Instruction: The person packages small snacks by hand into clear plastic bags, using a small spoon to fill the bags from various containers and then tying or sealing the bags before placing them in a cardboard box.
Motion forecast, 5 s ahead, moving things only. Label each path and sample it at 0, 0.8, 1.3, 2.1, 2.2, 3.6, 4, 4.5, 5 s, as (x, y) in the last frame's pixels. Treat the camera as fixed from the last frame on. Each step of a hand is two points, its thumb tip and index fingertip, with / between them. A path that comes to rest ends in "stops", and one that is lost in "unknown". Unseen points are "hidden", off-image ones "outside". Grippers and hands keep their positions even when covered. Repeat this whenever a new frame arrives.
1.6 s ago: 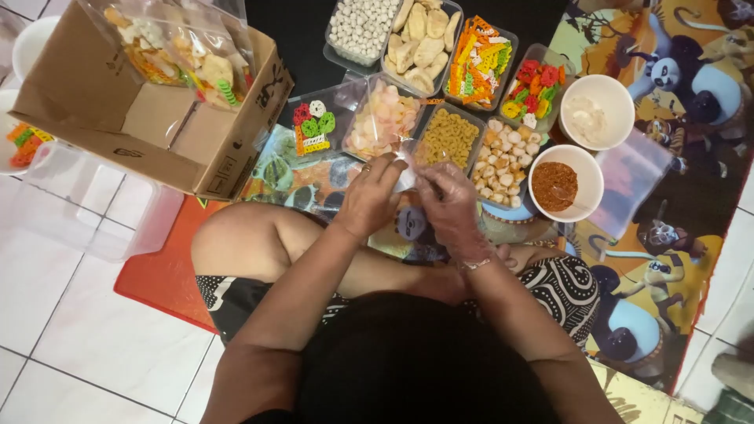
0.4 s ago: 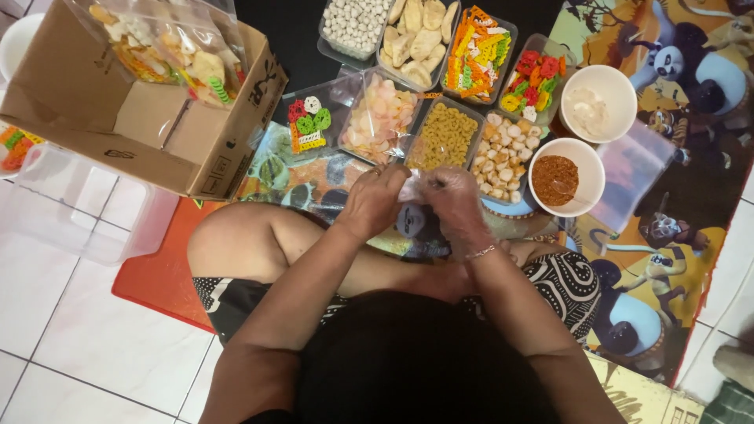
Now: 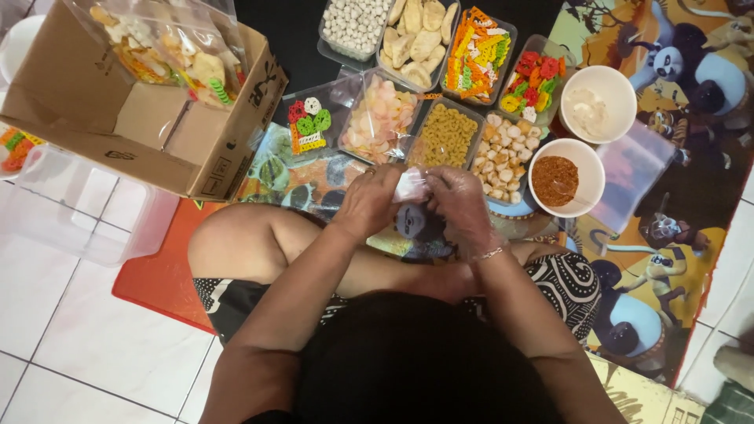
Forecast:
pink pack of small zip bags: (410, 185) (375, 193) (381, 204) stops
small clear seasoning bag: hidden (431, 173) (409, 171) (401, 188) (404, 192) (415, 189) (408, 200) (404, 198) (408, 189)
left hand: (403, 200)/(403, 171) (362, 215)/(363, 188) (402, 173)/(396, 162) (401, 201)/(396, 152) (401, 208)/(406, 181) (409, 182)/(411, 182) (409, 193)/(403, 197) (393, 190)/(387, 189) (406, 193)/(402, 196)
right hand: (428, 178)/(423, 174) (444, 169)/(438, 160) (429, 145)/(429, 132) (414, 194)/(412, 184) (412, 198)/(410, 183) (420, 198)/(423, 195) (413, 209)/(418, 200) (416, 203)/(415, 204) (418, 191)/(417, 182)

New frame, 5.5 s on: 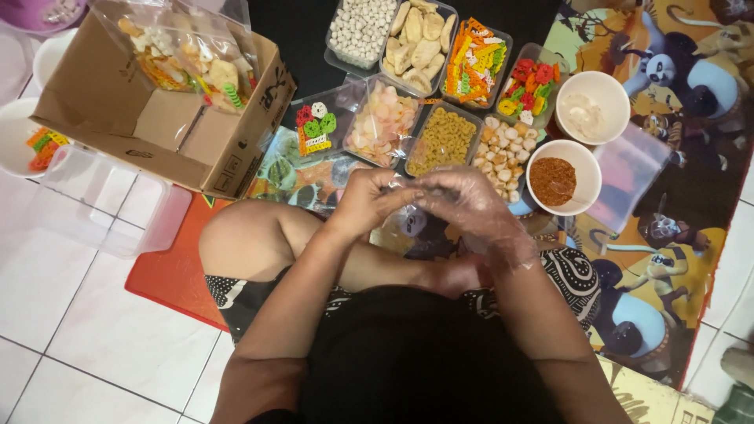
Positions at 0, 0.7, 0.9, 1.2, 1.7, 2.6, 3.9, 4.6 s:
small clear seasoning bag: (409, 187) (409, 171) (409, 178) (408, 183) (413, 200) (409, 167) (418, 196) (432, 209)
left hand: (425, 194)/(412, 199) (412, 176)/(405, 176) (407, 181)/(408, 180) (397, 184)/(404, 177) (415, 196)/(409, 197) (410, 183)/(405, 190) (420, 205)/(409, 196) (430, 223)/(427, 211)
right hand: (417, 205)/(409, 193) (416, 179)/(427, 187) (412, 187)/(420, 185) (412, 198)/(418, 186) (413, 206)/(416, 201) (417, 173)/(426, 187) (427, 206)/(414, 196) (433, 241)/(434, 225)

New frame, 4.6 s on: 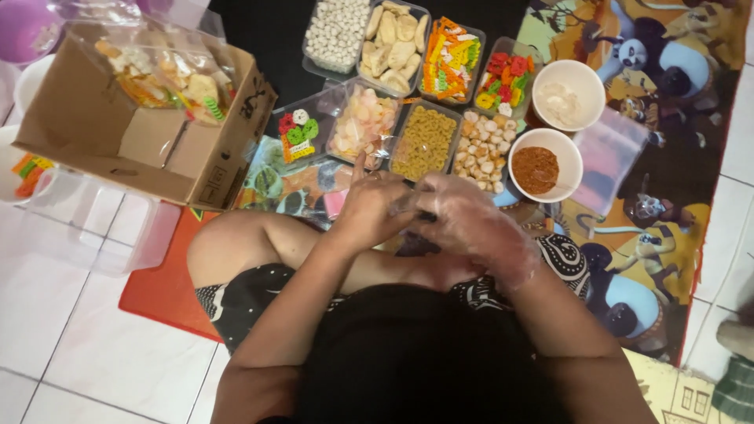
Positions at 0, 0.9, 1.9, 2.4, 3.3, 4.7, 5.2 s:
small clear seasoning bag: (412, 200) (469, 181) (480, 172) (492, 170) (504, 172) (507, 159) (464, 173)
small clear plastic spoon: hidden (559, 135) (574, 136) (561, 145) (568, 152) (571, 127) (493, 159)
left hand: (413, 214)/(409, 203) (476, 182)/(470, 177) (487, 174)/(484, 167) (497, 172)/(495, 165) (514, 171)/(501, 166) (512, 157)/(501, 154) (472, 179)/(457, 170)
right hand: (414, 231)/(414, 216) (574, 127)/(601, 119) (594, 139)/(587, 134) (565, 154)/(570, 146) (585, 160)/(588, 155) (611, 134)/(611, 126) (519, 156)/(526, 141)

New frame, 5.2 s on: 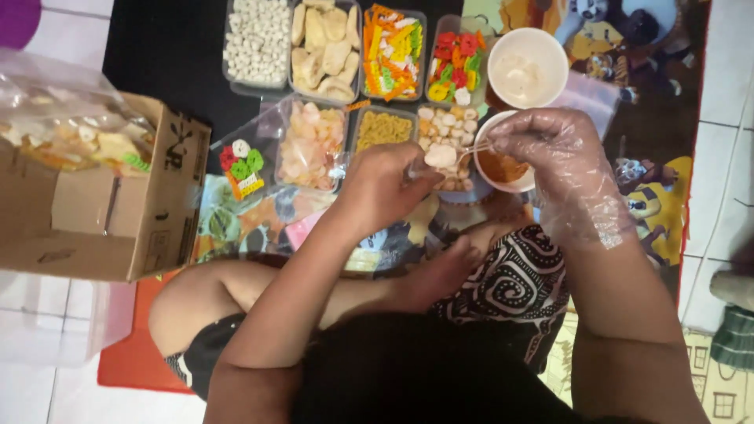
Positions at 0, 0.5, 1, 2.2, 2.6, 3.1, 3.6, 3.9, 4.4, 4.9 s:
small clear seasoning bag: (424, 173) (420, 182) (440, 182) (454, 192) (454, 180) (444, 184) (389, 139) (329, 140) (237, 313) (248, 356)
small clear plastic spoon: (455, 153) (446, 167) (455, 173) (470, 181) (485, 156) (501, 139) (549, 79) (544, 72) hidden hidden
left hand: (435, 179)/(416, 171) (427, 189)/(407, 186) (437, 197)/(420, 186) (437, 194)/(452, 181) (435, 189)/(445, 186) (431, 184)/(441, 178) (382, 126)/(390, 119) (307, 124)/(320, 116) (232, 306)/(233, 293) (244, 382)/(241, 328)
right hand: (483, 148)/(489, 128) (474, 161)/(481, 147) (469, 167)/(471, 156) (488, 172)/(485, 173) (517, 147)/(517, 138) (533, 133)/(534, 122) (591, 67)/(589, 71) (575, 66)/(584, 75) (361, 228)/(334, 172) (273, 338)/(275, 336)

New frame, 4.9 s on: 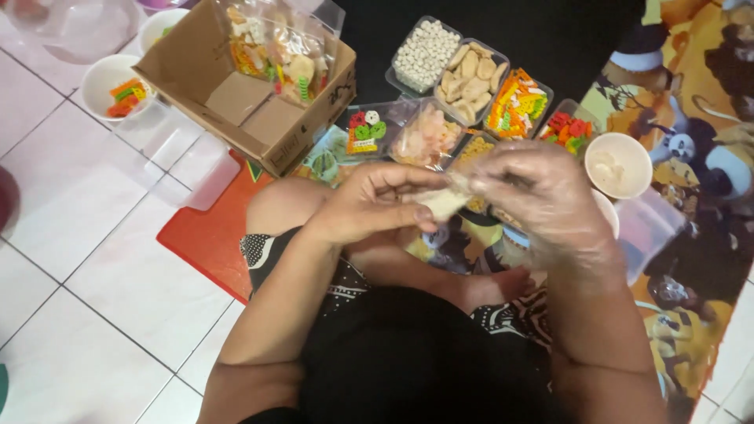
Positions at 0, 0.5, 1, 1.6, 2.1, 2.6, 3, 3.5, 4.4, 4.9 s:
pink pack of small zip bags: (386, 204) (386, 204) (386, 204) (386, 204) (386, 204) (386, 204) (386, 204) (386, 204) (386, 204) (409, 209)
small clear seasoning bag: (439, 200) (432, 210) (445, 224) (454, 215) (455, 215) (460, 212) (459, 211) (452, 218) (475, 215) (454, 183)
left hand: (426, 217)/(442, 181) (444, 227)/(452, 187) (444, 236)/(449, 225) (451, 234)/(460, 216) (449, 232)/(458, 216) (458, 210)/(460, 203) (456, 207)/(458, 203) (447, 221)/(448, 219) (364, 176)/(354, 133) (410, 197)/(410, 185)
right hand: (474, 189)/(472, 190) (454, 220)/(459, 224) (456, 213)/(466, 218) (476, 198)/(480, 208) (474, 198)/(485, 210) (474, 205)/(476, 208) (457, 209)/(463, 209) (454, 226)/(463, 228) (477, 207)/(482, 201) (454, 184)/(457, 186)

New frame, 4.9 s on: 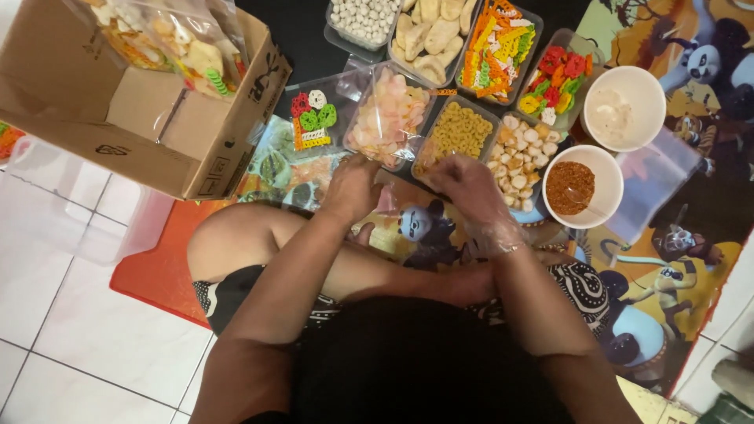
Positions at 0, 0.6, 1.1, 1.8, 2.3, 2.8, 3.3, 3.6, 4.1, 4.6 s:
small clear seasoning bag: (429, 174) (411, 153) hidden hidden hidden hidden hidden hidden hidden (418, 153)
clear zip bag with a few colourful crackers: (331, 114) (341, 112) (349, 110) (352, 113) (350, 113) (389, 114) (356, 139) (343, 137) (338, 124) (345, 123)
left hand: (381, 187)/(380, 171) (333, 165)/(327, 93) (340, 166)/(323, 84) (349, 163)/(324, 88) (347, 163)/(317, 85) (327, 115)/(309, 98) (332, 134)/(327, 118) (308, 110)/(303, 123) (318, 120)/(288, 109) (328, 183)/(317, 177)
right hand: (429, 177)/(433, 176) (418, 142)/(423, 140) (421, 126)/(439, 108) (386, 101)/(404, 88) (381, 104)/(382, 96) (413, 89)/(420, 85) (410, 126)/(423, 122) (394, 116)/(394, 111) (402, 97)/(398, 88) (404, 222)/(416, 215)

